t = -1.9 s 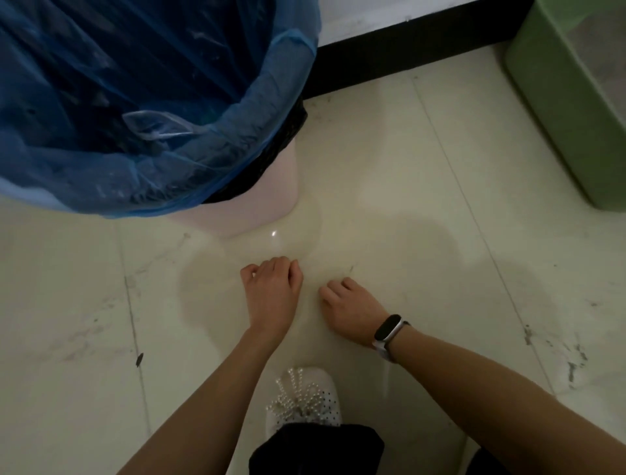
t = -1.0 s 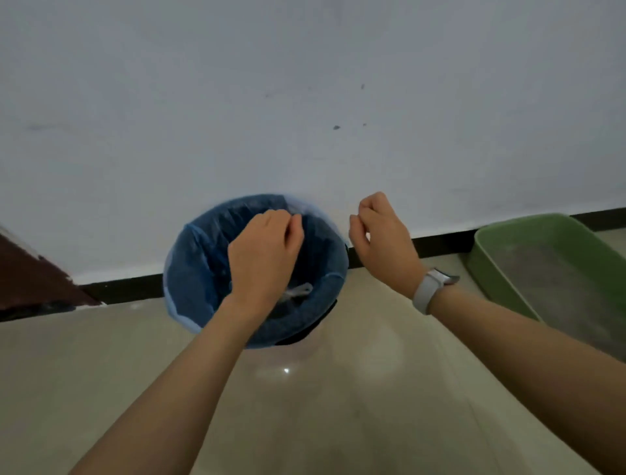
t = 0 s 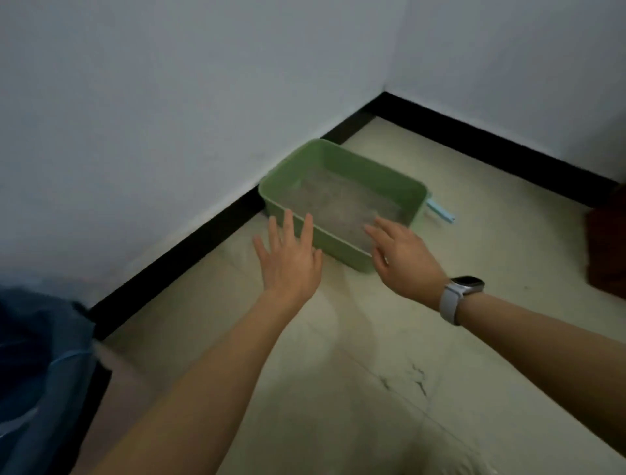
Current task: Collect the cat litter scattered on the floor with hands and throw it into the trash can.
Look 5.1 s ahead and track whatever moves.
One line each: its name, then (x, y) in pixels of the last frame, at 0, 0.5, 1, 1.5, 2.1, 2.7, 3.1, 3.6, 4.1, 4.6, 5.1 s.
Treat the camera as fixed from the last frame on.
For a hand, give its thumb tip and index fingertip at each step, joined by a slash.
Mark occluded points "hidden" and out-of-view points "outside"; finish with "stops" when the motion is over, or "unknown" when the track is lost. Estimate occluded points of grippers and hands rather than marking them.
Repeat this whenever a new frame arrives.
scattered gray cat litter granules: (411, 380) (411, 380) (411, 380) (415, 375) (415, 375) (414, 378) (417, 381) (418, 370) (423, 378) (417, 377) (422, 374)
left hand: (318, 247)/(306, 210) (437, 317)/(442, 287) (366, 395)/(346, 365) (362, 422)/(345, 388) (345, 431)/(320, 401) outside (405, 431)/(387, 397) (418, 408)/(396, 375) (423, 408)/(404, 375) outside/(457, 471) (423, 420)/(419, 388)
right hand: (372, 246)/(365, 223) (476, 359)/(464, 328) outside (413, 410)/(401, 387) (412, 416)/(401, 390) (410, 425)/(400, 393) (475, 435)/(481, 407) (503, 424)/(509, 399) (471, 415)/(474, 388) (483, 471)/(475, 434) (479, 445)/(473, 411)

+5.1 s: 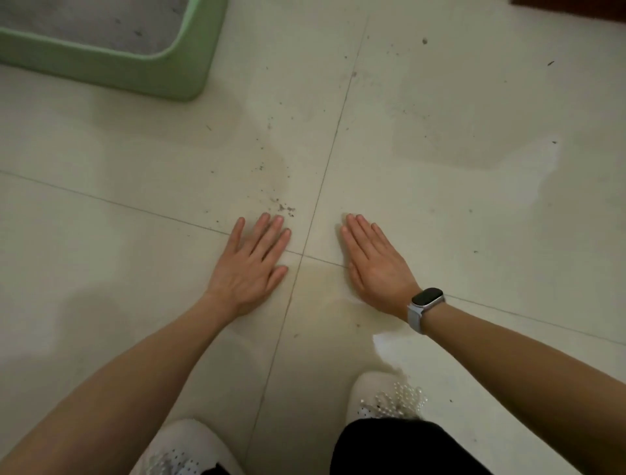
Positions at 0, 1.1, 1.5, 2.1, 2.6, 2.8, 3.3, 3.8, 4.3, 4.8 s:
left hand: (287, 260)/(282, 226) (213, 165)/(191, 142) (193, 114)/(159, 96) (162, 145)/(144, 127) (164, 120)/(122, 84) (166, 105)/(122, 67) (172, 113)/(152, 86) (186, 138)/(189, 127) (209, 163)/(206, 151) (176, 149)/(166, 130)
right hand: (351, 257)/(345, 225) (251, 157)/(243, 125) (259, 78)/(265, 47) (201, 117)/(201, 99) (209, 126)/(193, 100) (203, 125)/(192, 96) (203, 129)/(186, 114) (221, 108)/(207, 87) (236, 163)/(220, 152) (225, 177)/(205, 156)

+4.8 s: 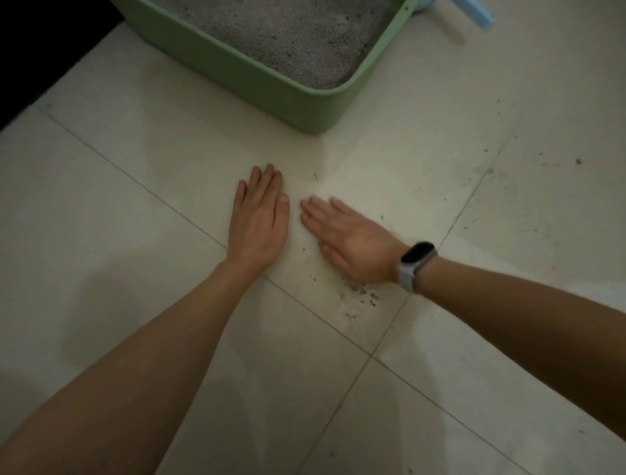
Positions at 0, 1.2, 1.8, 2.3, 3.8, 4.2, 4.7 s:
scattered gray cat litter granules: (360, 296) (363, 287) (368, 292) (352, 301) (346, 282) (354, 301) (359, 311)
left hand: (282, 195)/(274, 166) (362, 282)/(352, 246) (363, 292)/(354, 253) (297, 311)/(296, 279) (305, 324)/(302, 290) (335, 325)/(310, 273) (348, 327)/(350, 292)
right hand: (320, 240)/(304, 207) (390, 260)/(392, 225) (398, 284)/(404, 249) (368, 270)/(360, 237) (361, 308)/(364, 319) (378, 278)/(389, 303) (400, 285)/(414, 318)

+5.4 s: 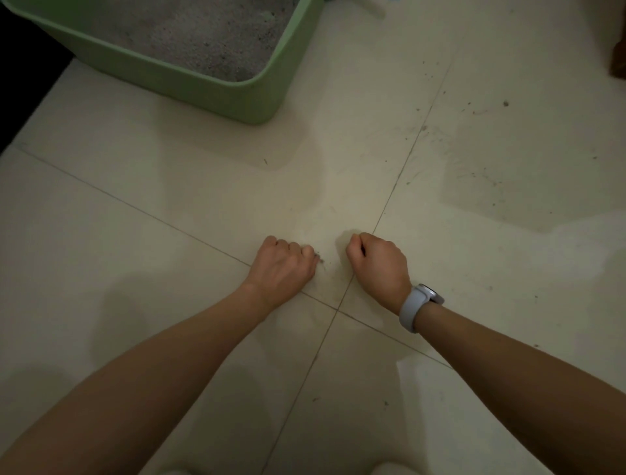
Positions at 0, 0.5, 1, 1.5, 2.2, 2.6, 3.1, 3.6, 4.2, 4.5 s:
scattered gray cat litter granules: (320, 260) (315, 256) (315, 256) (315, 256) (315, 256) (315, 256) hidden hidden (304, 275) (308, 275)
left hand: (312, 248)/(294, 263) (293, 254)/(281, 265) outside outside outside (242, 274)/(241, 235) (241, 302)/(247, 279) (240, 311)/(249, 286) (244, 309)/(248, 291) (243, 310)/(247, 290)
right hand: (355, 235)/(365, 259) (352, 237)/(366, 260) outside outside outside (317, 246)/(317, 214) (295, 295)/(297, 269) (305, 302)/(293, 281) (281, 276)/(313, 263) (300, 274)/(314, 291)

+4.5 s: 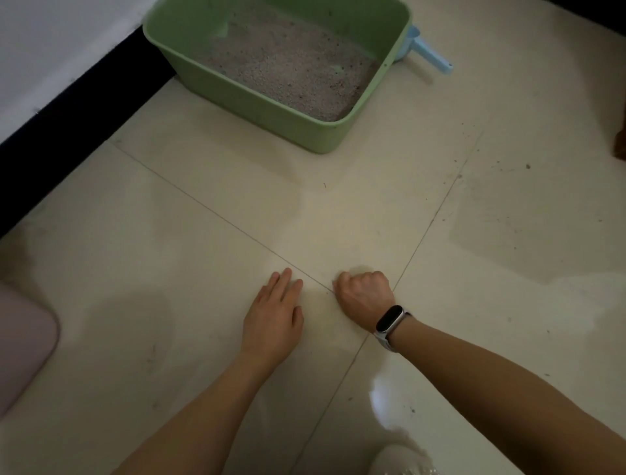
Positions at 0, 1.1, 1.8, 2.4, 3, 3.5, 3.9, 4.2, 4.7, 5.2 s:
scattered gray cat litter granules: (349, 287) (364, 290) (362, 292) (343, 297) stops
left hand: (294, 309)/(294, 293) (356, 321)/(355, 296) (354, 290)/(335, 297) (328, 287)/(315, 289) unknown
right hand: (344, 285)/(357, 301) (407, 269)/(406, 291) (396, 266)/(399, 286) (392, 250)/(397, 272) outside outside (2, 75)/outside (374, 245)/(361, 224) (332, 321)/(330, 283) (347, 331)/(331, 302)

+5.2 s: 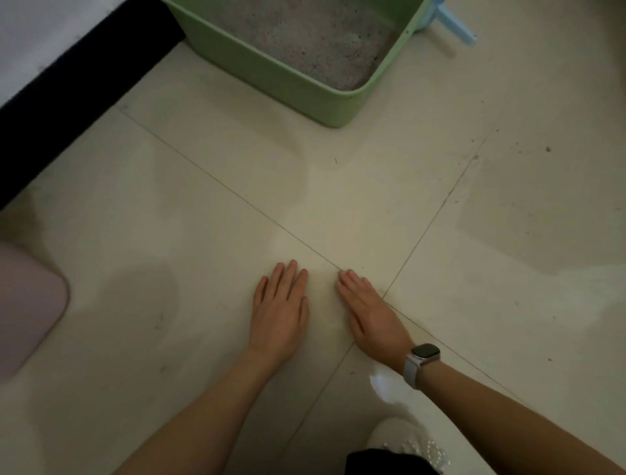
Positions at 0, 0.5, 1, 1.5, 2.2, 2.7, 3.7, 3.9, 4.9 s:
left hand: (300, 298)/(298, 279) (300, 297)/(298, 279) (297, 295)/(295, 283) (342, 300)/(317, 272) (356, 278)/(331, 267) (340, 265)/(336, 274) unknown
right hand: (353, 308)/(337, 278) (326, 283)/(354, 292) (361, 297)/(354, 300) (397, 265)/(402, 291) (398, 257)/(405, 281) (397, 251)/(403, 275) outside outside (369, 268)/(367, 267)

